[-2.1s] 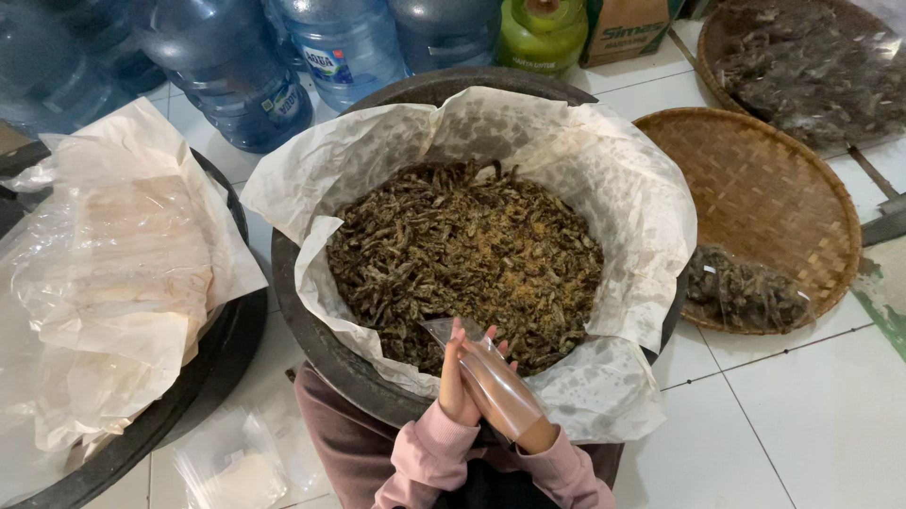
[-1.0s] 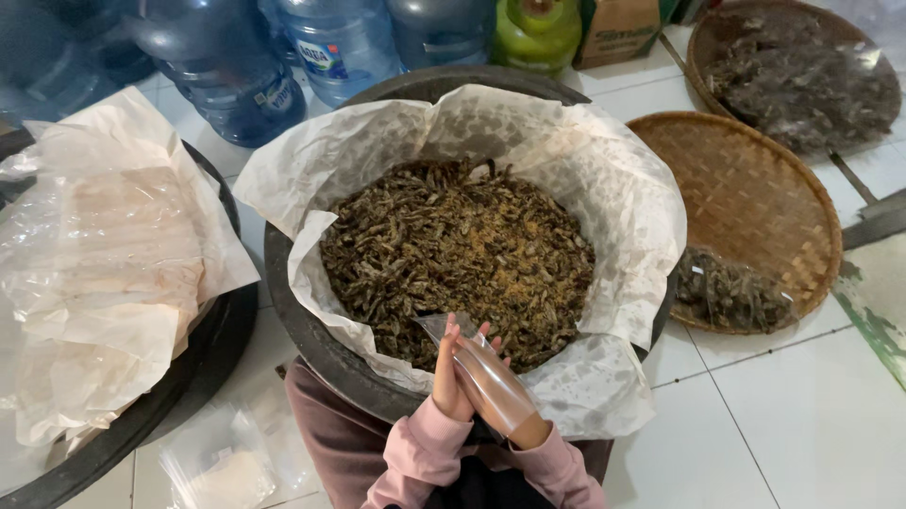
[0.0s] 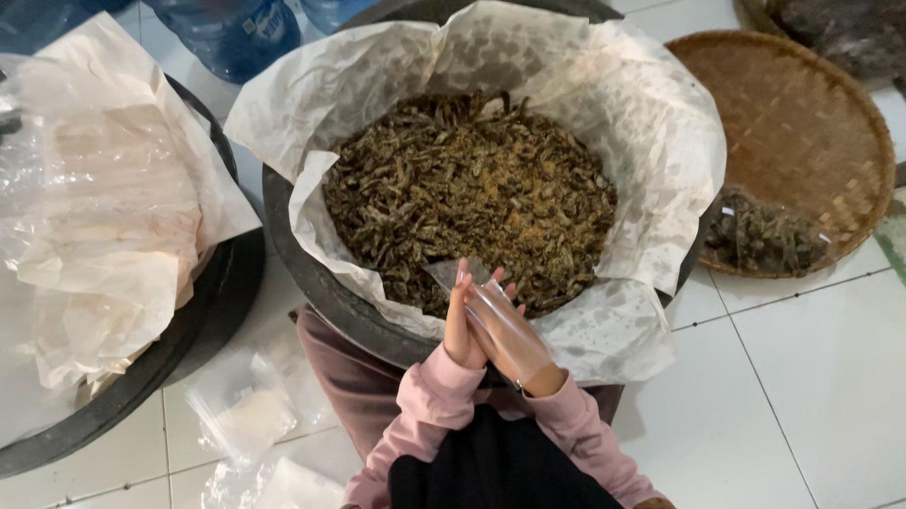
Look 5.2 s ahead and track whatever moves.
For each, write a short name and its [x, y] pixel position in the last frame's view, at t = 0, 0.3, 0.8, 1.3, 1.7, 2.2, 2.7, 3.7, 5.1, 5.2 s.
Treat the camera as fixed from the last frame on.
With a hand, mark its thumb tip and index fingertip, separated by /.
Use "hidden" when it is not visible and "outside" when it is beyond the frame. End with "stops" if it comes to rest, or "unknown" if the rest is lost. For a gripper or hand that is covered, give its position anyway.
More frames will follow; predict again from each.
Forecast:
small clear plastic bag: [488, 312] [489, 315] [490, 311] [450, 288] [421, 269] [422, 271] [430, 281] [449, 292] stops
left hand: [464, 280]/[461, 262] [467, 279]/[462, 260] [455, 293]/[464, 250] [416, 272]/[409, 240] [372, 260]/[411, 239] [372, 264]/[404, 242] [380, 263]/[411, 243] [413, 273]/[446, 253] [407, 277]/[448, 264] [406, 278]/[449, 263]
right hand: [479, 328]/[462, 297] [481, 329]/[465, 300] [485, 334]/[469, 299] [609, 407]/[544, 372] [584, 264]/[567, 246] [483, 289]/[470, 240] [481, 303]/[458, 260] [430, 205]/[429, 191] [536, 251]/[520, 245] [519, 267]/[503, 260]

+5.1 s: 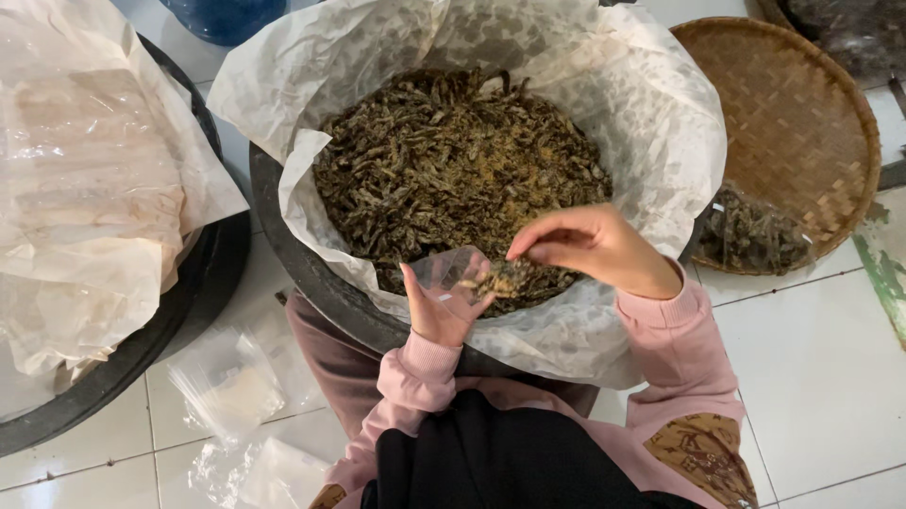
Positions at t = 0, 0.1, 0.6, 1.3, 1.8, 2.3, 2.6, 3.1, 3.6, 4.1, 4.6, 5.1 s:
small clear plastic bag: [447, 276] [446, 276] [439, 282] [445, 278] [451, 279] [448, 279] [452, 277] [466, 283] [458, 283] stops
brown fried snack piece: [501, 279] [486, 286] [464, 302] [471, 283] [483, 280] [464, 279] [446, 270] stops
left hand: [401, 266]/[441, 252] [400, 268]/[442, 251] [410, 268]/[426, 256] [404, 268]/[427, 251] [405, 265]/[430, 248] [409, 268]/[428, 241] [429, 265]/[427, 239] [427, 264]/[440, 259] stops
right hand: [536, 254]/[520, 246] [518, 269]/[502, 260] [489, 317]/[475, 297] [485, 301]/[488, 292] [506, 288]/[508, 277] [494, 306]/[484, 296] [498, 302]/[479, 276] [537, 239]/[532, 233] [443, 241]/[441, 238] [439, 254]/[423, 228] [445, 236]/[434, 223] [440, 232]/[437, 220]

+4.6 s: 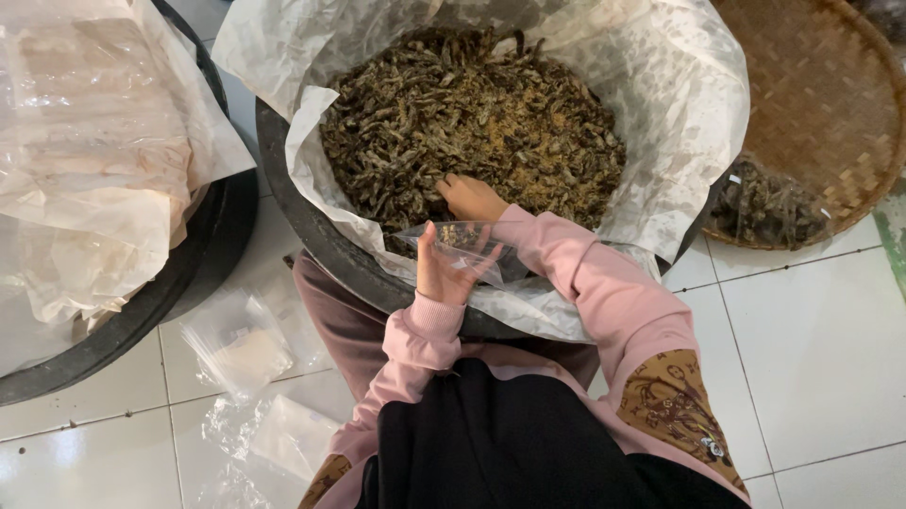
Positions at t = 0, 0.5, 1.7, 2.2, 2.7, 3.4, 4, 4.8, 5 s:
small clear plastic bag: [459, 245] [461, 247] [462, 246] [465, 247] [459, 227] [441, 233] [452, 253] stops
brown fried snack piece: hidden hidden hidden [458, 153] [518, 242] [437, 228] hidden hidden hidden
left hand: [432, 225]/[450, 223] [432, 224]/[451, 220] [427, 225]/[456, 223] [426, 231]/[432, 221] [406, 211]/[457, 193] [404, 218]/[424, 205] [407, 224]/[455, 223] [399, 231]/[450, 223] [399, 231]/[449, 224]
right hand: [452, 203]/[442, 190] [447, 199]/[445, 187] [449, 200]/[445, 189] [466, 169]/[467, 145] [543, 263]/[536, 229] [460, 253]/[461, 233] [575, 152]/[559, 142] [511, 236]/[514, 232] [512, 243]/[512, 231]

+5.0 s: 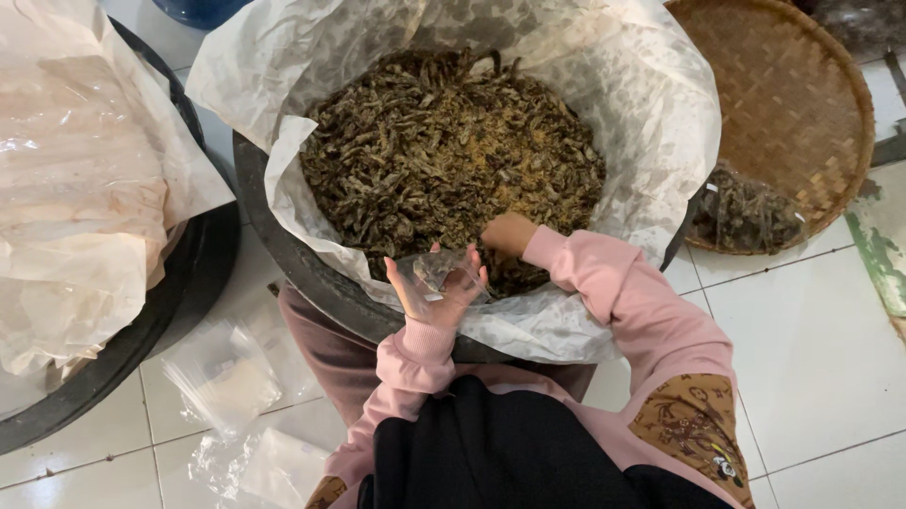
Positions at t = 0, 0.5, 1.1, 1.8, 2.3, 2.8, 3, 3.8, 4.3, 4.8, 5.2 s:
small clear plastic bag: [437, 279] [436, 275] [436, 270] [435, 270] [433, 264] [434, 264] [432, 270] [443, 280] [447, 284] [449, 274] [445, 174]
long fried snack piece: hidden hidden [514, 236] [443, 281] hidden hidden hidden hidden hidden hidden hidden
curled fried snack piece: hidden hidden hidden hidden hidden hidden hidden hidden hidden [415, 201] [511, 108]
left hand: [384, 257]/[435, 247] [384, 256]/[432, 245] [379, 254]/[426, 243] [384, 252]/[427, 241] [381, 250]/[424, 236] [387, 249]/[425, 235] [390, 253]/[436, 240] [393, 264]/[437, 246] [392, 264]/[436, 252] [392, 258]/[432, 243] [373, 164]/[426, 149]
right hand: [499, 259]/[499, 247] [490, 268]/[490, 258] [529, 236]/[521, 227] [470, 311]/[458, 298] [448, 291]/[437, 271] [453, 305]/[435, 278] [491, 325]/[470, 310] [382, 213]/[368, 184] [394, 221]/[386, 198] [408, 203]/[412, 194] [532, 112]/[528, 98]

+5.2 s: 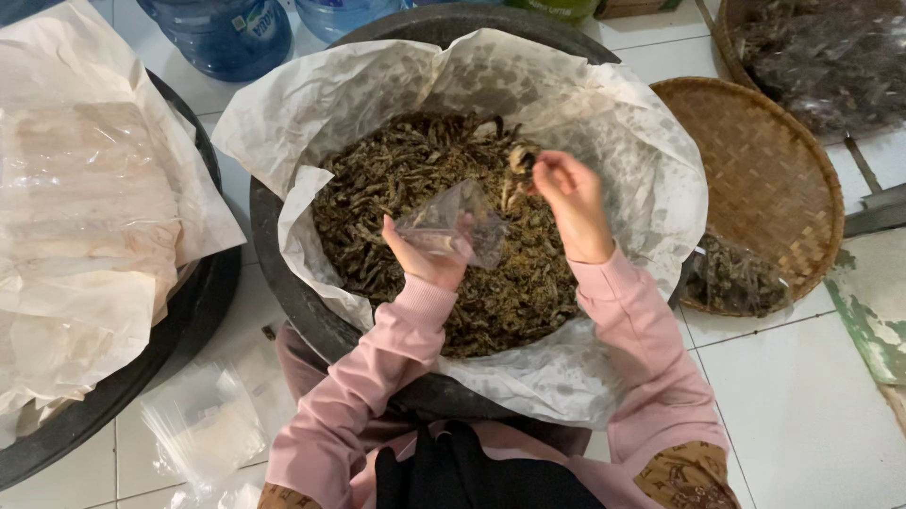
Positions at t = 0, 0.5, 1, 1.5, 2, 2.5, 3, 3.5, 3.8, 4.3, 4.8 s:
small clear plastic bag: [450, 226] [431, 194] [426, 194] [430, 201] [432, 197] [444, 200] [450, 203] [466, 219] [500, 266] [492, 276] [489, 271]
curled fried snack piece: [518, 171] [481, 188] [467, 197] [443, 206] [432, 207] hidden hidden hidden hidden hidden hidden
left hand: [382, 215]/[433, 202] [368, 200]/[411, 186] [362, 192]/[403, 173] [369, 181]/[399, 157] [388, 182]/[414, 144] [404, 184]/[416, 146] [419, 191]/[434, 153] [418, 188]/[453, 168] [442, 207]/[502, 203] [427, 226]/[498, 220] [426, 222]/[493, 210]
right hand: [538, 176]/[534, 163] [506, 196]/[507, 182] [482, 206]/[490, 198] [478, 230]/[464, 203] [476, 225]/[479, 206] [479, 219]/[472, 185] [490, 216]/[482, 190] [493, 240]/[469, 202] [626, 255]/[593, 256] [419, 215]/[413, 204] [387, 213]/[387, 204]

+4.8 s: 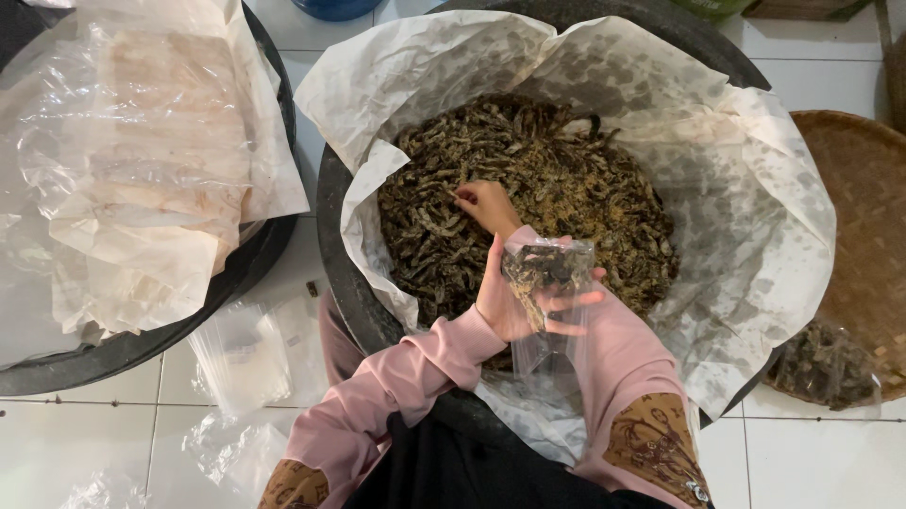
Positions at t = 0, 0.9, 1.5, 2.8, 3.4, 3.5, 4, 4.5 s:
small clear plastic bag: [548, 300] [530, 270] [529, 261] [549, 280] [558, 277] [558, 278] [555, 287] [547, 270]
long thin fried snack piece: [456, 197] [620, 353] [539, 280] hidden hidden hidden hidden hidden
golden fried snack piece: hidden hidden hidden hidden hidden hidden [664, 206] [560, 294]
left hand: [493, 230]/[570, 236] [460, 222]/[542, 217] [467, 216]/[519, 195] [488, 217]/[549, 205] [501, 218]/[545, 211] [500, 219]/[548, 212] [498, 222]/[558, 213] [487, 217]/[538, 206]
right hand: [452, 199]/[454, 189] [642, 388]/[660, 381] [553, 314]/[557, 287] [467, 244]/[461, 232] [428, 224]/[431, 212] [430, 225]/[433, 211] [673, 223]/[672, 207] [583, 327]/[587, 301]

